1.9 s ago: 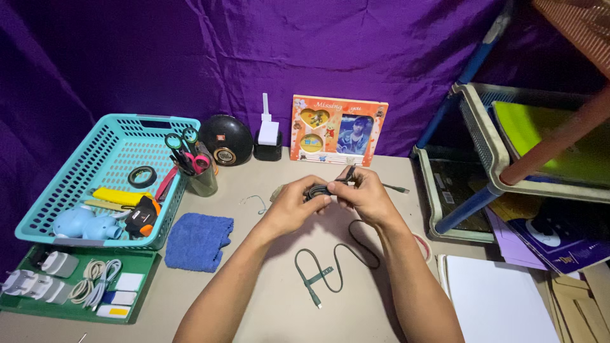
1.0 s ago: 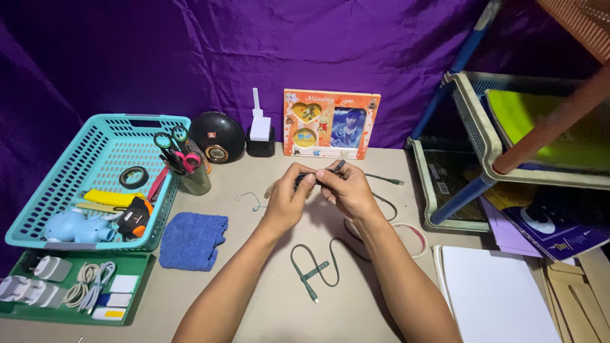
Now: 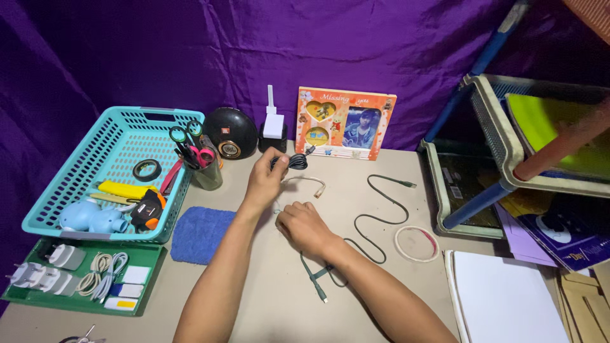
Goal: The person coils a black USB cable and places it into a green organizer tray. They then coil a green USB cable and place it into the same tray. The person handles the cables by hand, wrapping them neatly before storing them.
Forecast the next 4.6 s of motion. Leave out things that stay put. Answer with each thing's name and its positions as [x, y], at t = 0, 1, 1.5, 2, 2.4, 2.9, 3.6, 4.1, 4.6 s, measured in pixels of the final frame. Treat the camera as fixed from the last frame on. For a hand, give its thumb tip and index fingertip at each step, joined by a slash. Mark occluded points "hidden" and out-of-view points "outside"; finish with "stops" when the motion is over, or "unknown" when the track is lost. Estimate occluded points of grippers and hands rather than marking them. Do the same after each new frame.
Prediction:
coiled black USB cable: [291, 162] [314, 176] [319, 184] [329, 191] [346, 206] [336, 190] [298, 158] [298, 160] [320, 178]
thin light blue string tie: [277, 210] hidden hidden [370, 184] [384, 192] [353, 189] [308, 173] [321, 176] [354, 180]
left hand: [287, 157]/[287, 164] [318, 174]/[317, 178] [324, 190]/[324, 189] [325, 193]/[323, 191] [343, 209]/[338, 202] [330, 193]/[324, 189] [294, 161]/[290, 160] [293, 163]/[289, 162] [315, 178]/[310, 174]
right hand: [280, 228]/[282, 227] [326, 185]/[330, 179] [333, 191]/[333, 184] [352, 181]/[354, 176] [363, 171]/[365, 168] [339, 177]/[338, 181] [306, 195]/[308, 196] [310, 200]/[311, 196] [334, 190]/[336, 185]

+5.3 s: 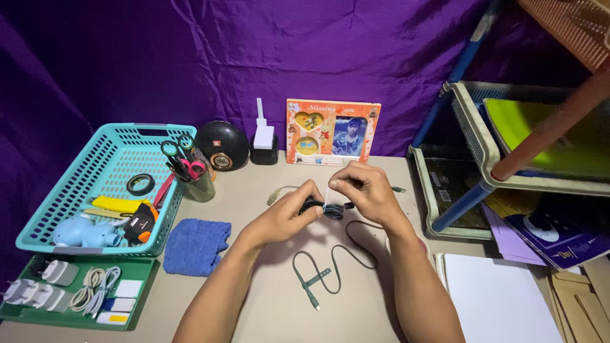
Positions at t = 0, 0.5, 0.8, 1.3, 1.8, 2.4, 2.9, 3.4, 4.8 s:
coiled black USB cable: [326, 209] [320, 203] [307, 185] [287, 169] [292, 174] [318, 200] [329, 211] [329, 209] [303, 179]
thin light blue string tie: [326, 200] [320, 199] [305, 186] [287, 175] [292, 180] [318, 198] [329, 207] [328, 206] [304, 180]
left hand: [322, 211]/[317, 204] [316, 206]/[313, 199] [302, 188]/[300, 184] [284, 171]/[281, 171] [288, 175]/[282, 173] [314, 202]/[309, 195] [324, 215]/[321, 205] [323, 213]/[321, 204] [302, 180]/[302, 175]
right hand: [333, 184]/[335, 183] [325, 187]/[324, 192] [312, 190]/[313, 190] [295, 195]/[295, 199] [300, 198]/[299, 194] [325, 193]/[324, 189] [335, 192]/[335, 192] [334, 194]/[334, 197] [312, 193]/[314, 186]

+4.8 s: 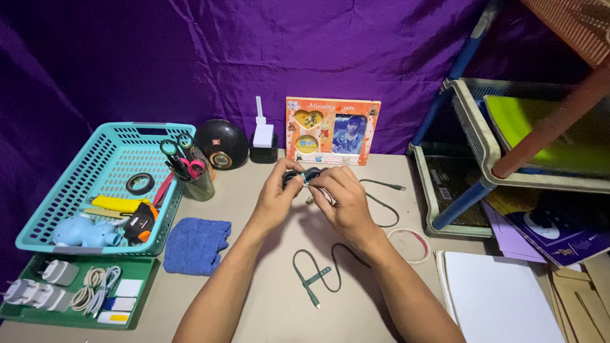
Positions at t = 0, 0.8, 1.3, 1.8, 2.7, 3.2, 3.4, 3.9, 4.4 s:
coiled black USB cable: [303, 177] [309, 186] [311, 189] [312, 188] [318, 195] [319, 200] [315, 193] [309, 190] [305, 191]
thin light blue string tie: [304, 178] hidden hidden hidden [321, 183] [320, 190] [315, 186] stops
left hand: [302, 178]/[302, 173] [310, 183]/[309, 182] [308, 178]/[309, 179] [312, 185]/[311, 176] [318, 191]/[316, 179] [320, 194]/[315, 181] [314, 188]/[311, 176] [307, 181]/[305, 177] [308, 182]/[306, 178]
right hand: [312, 191]/[314, 184] [318, 185]/[320, 180] [315, 187]/[318, 181] [318, 185]/[322, 181] [328, 178]/[327, 179] [330, 180]/[327, 167] [330, 178]/[333, 173] [317, 188]/[313, 177] [314, 190]/[313, 181]

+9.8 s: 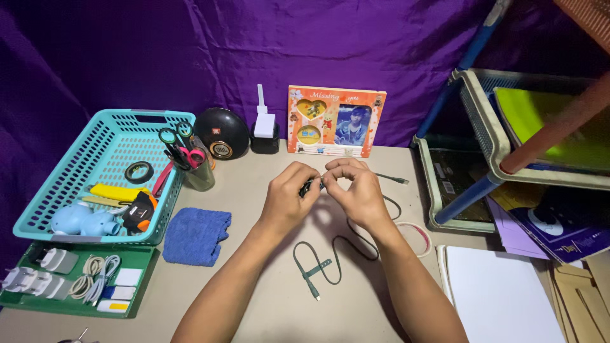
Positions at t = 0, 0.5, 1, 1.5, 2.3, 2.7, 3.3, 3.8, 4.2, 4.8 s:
coiled black USB cable: [313, 186] [312, 185] [314, 188] [316, 188] [307, 190] [310, 194] stops
left hand: [319, 180]/[317, 175] [309, 174]/[308, 174] [311, 174]/[313, 175] [312, 179]/[315, 176] [307, 172]/[309, 173] [311, 179]/[313, 176] [311, 185]/[312, 182] stops
right hand: [326, 181]/[327, 179] [322, 183]/[324, 174] [321, 186]/[325, 180] [323, 179]/[324, 174] [315, 181]/[320, 178] [318, 180]/[321, 174] [321, 180]/[318, 178] [316, 192]/[323, 176] stops

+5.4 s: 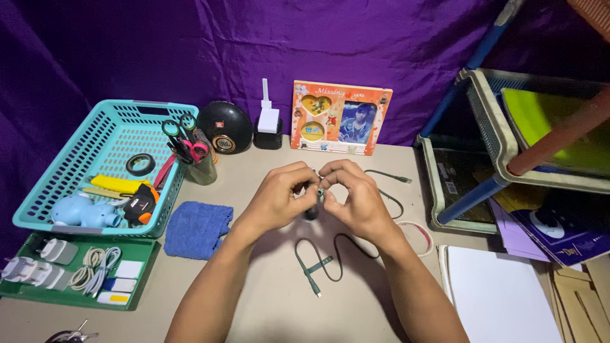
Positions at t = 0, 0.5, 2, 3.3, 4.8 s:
coiled black USB cable: [315, 202] [324, 202] [324, 171] [306, 201] [317, 177]
thin light blue string tie: [320, 192] [320, 187] [323, 169] [311, 194] [319, 173]
left hand: [315, 190]/[316, 186] [316, 184]/[319, 188] [306, 165]/[308, 163] [309, 183]/[314, 182] [313, 169]/[315, 170]
right hand: [325, 197]/[325, 187] [327, 190]/[327, 182] [335, 167]/[338, 171] [318, 203]/[316, 196] [324, 173]/[326, 167]

